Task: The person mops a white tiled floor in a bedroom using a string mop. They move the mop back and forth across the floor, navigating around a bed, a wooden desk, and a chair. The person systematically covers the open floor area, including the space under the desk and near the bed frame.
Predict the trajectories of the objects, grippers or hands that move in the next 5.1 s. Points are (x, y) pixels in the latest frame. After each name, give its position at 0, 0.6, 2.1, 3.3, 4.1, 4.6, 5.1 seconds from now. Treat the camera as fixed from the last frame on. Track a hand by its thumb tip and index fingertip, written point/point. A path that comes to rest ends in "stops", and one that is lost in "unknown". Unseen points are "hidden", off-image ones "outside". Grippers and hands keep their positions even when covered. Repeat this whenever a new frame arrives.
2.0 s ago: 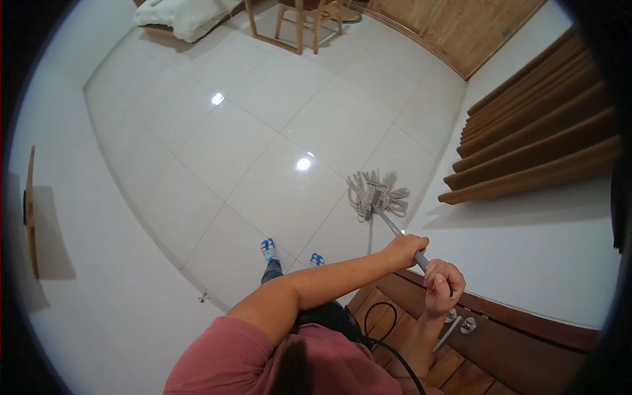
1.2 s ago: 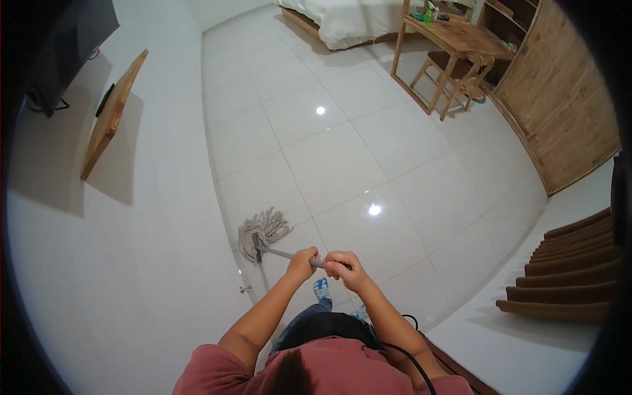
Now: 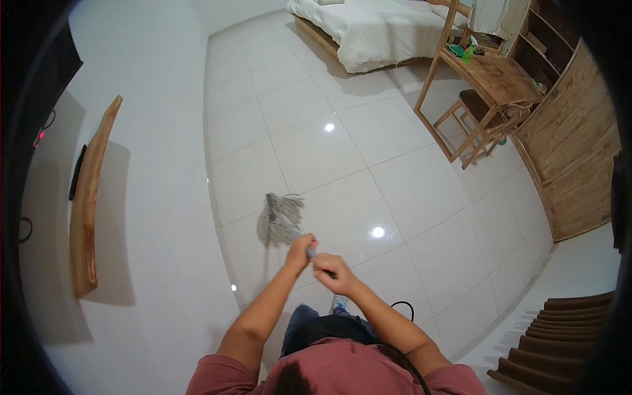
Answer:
string mop with grey handle: (278, 214) (291, 151) (368, 58) (371, 29) (410, 21) (419, 21) (439, 25)
left hand: (316, 242)/(313, 245) (349, 185)/(346, 186) (395, 81)/(392, 83) (383, 47)/(381, 46) (420, 40)/(420, 38) (431, 40)/(430, 38) (440, 36)/(439, 36)
right hand: (316, 273)/(323, 273) (338, 165)/(341, 178) (393, 58)/(397, 60) (390, 28)/(393, 29) (418, 18)/(419, 20) (431, 17)/(431, 20) (432, 17)/(434, 18)

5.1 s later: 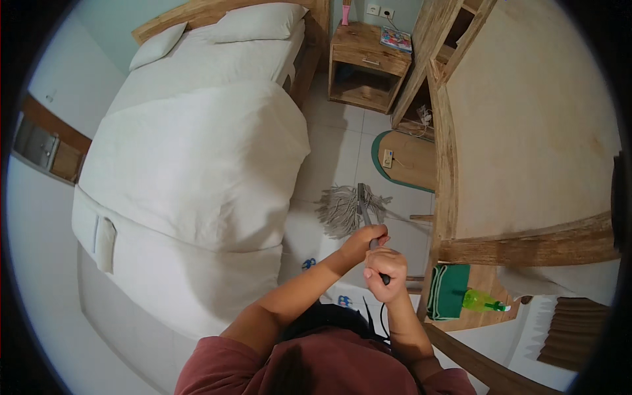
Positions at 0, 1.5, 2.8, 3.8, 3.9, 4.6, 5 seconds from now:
string mop with grey handle: (357, 203) (361, 64) (394, 98) (405, 221) (399, 231) (329, 366) (388, 386)
left hand: (386, 245)/(381, 241) (390, 114)/(393, 110) (383, 163)/(386, 165) (347, 251)/(350, 251) (341, 258)/(343, 257) (259, 330)/(264, 334) (338, 354)/(341, 355)
right hand: (363, 272)/(377, 275) (404, 92)/(404, 96) (423, 130)/(408, 134) (347, 263)/(335, 259) (339, 270)/(328, 265) (248, 358)/(243, 344) (339, 373)/(334, 366)

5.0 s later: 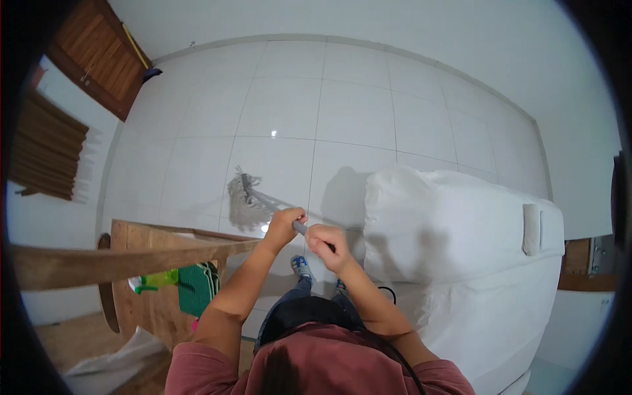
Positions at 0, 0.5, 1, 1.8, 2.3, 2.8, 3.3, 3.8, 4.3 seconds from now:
string mop with grey handle: (246, 195) (322, 161) (341, 108) (397, 82) (389, 65) (311, 36) (375, 31) (405, 31) (365, 7)
left hand: (306, 221)/(303, 220) (387, 219)/(386, 215) (377, 171)/(378, 165) (417, 136)/(414, 135) (410, 117)/(405, 117) (327, 73)/(326, 70) (393, 75)/(389, 75) (414, 70)/(409, 68) (364, 34)/(360, 32)
right hand: (314, 243)/(319, 247) (407, 219)/(408, 240) (402, 146)/(403, 158) (418, 105)/(419, 111) (410, 74)/(407, 84) (332, 46)/(332, 49) (386, 41)/(391, 44) (409, 31)/(411, 35) (364, 12)/(368, 16)

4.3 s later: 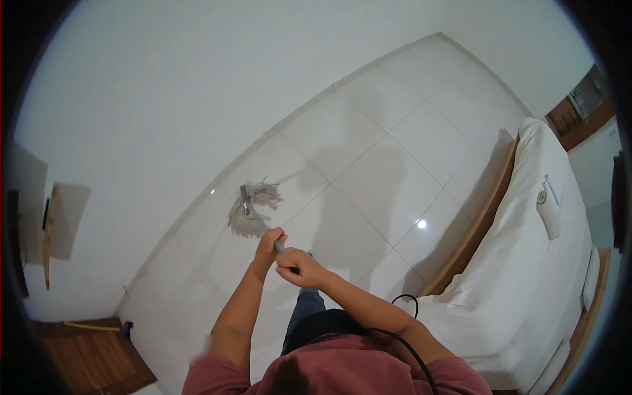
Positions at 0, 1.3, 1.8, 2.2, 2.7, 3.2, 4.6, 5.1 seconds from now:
string mop with grey handle: (248, 204) (344, 92) (330, 76) (411, 78) (396, 50) (370, 41) (461, 58) (458, 71)
left hand: (287, 236)/(281, 239) (365, 147)/(359, 145) (363, 119)/(359, 119) (423, 131)/(418, 129) (393, 91)/(389, 88) (372, 78)/(369, 77) (461, 92)/(462, 91) (444, 114)/(448, 114)
right hand: (281, 268)/(292, 268) (361, 125)/(373, 130) (369, 99)/(373, 103) (406, 94)/(410, 97) (379, 53)/(384, 58) (368, 57)/(373, 62) (467, 63)/(465, 66) (467, 62)/(461, 66)

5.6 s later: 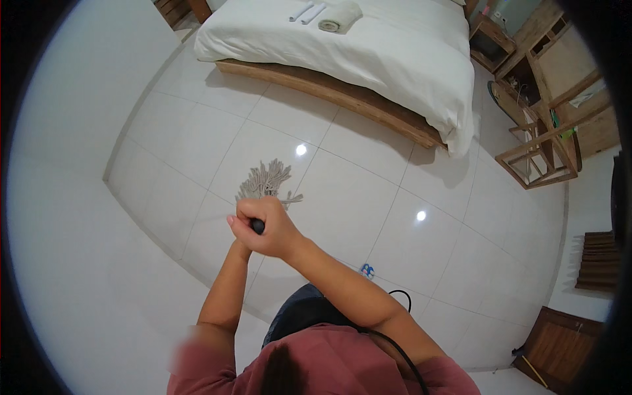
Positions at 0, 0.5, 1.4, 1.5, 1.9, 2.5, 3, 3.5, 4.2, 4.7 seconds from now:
string mop with grey handle: (266, 186) (379, 216) (378, 267) (352, 281) (305, 316) (466, 292) (489, 296) (407, 369) (488, 344) (521, 301)
left hand: (285, 223)/(281, 215) (427, 246)/(423, 240) (424, 281)/(414, 280) (399, 288)/(391, 286) (348, 306)/(344, 304) (494, 296)/(488, 295) (505, 298)/(501, 298) (441, 336)/(435, 338) (513, 311)/(510, 313) (532, 295)/(531, 296)
right hand: (239, 219)/(259, 225) (451, 274)/(456, 281) (455, 321)/(453, 324) (427, 326)/(426, 330) (376, 330)/(377, 334) (513, 332)/(515, 334) (524, 333)/(523, 334) (476, 364)/(475, 363) (540, 335)/(539, 335) (551, 322)/(551, 325)

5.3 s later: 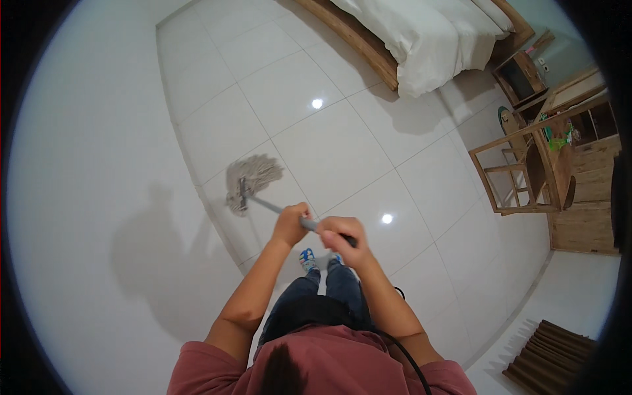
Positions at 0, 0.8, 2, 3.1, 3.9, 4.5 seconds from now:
string mop with grey handle: (245, 191) (441, 172) (357, 335) (503, 306) (485, 228) (516, 242)
left hand: (310, 217)/(307, 217) (454, 208)/(450, 208) (389, 317)/(384, 319) (497, 316)/(496, 315) (477, 238)/(475, 242) (507, 271)/(506, 271)
right hand: (326, 234)/(326, 239) (469, 241)/(472, 247) (414, 356)/(423, 355) (521, 346)/(518, 350) (506, 274)/(510, 276) (527, 298)/(527, 303)

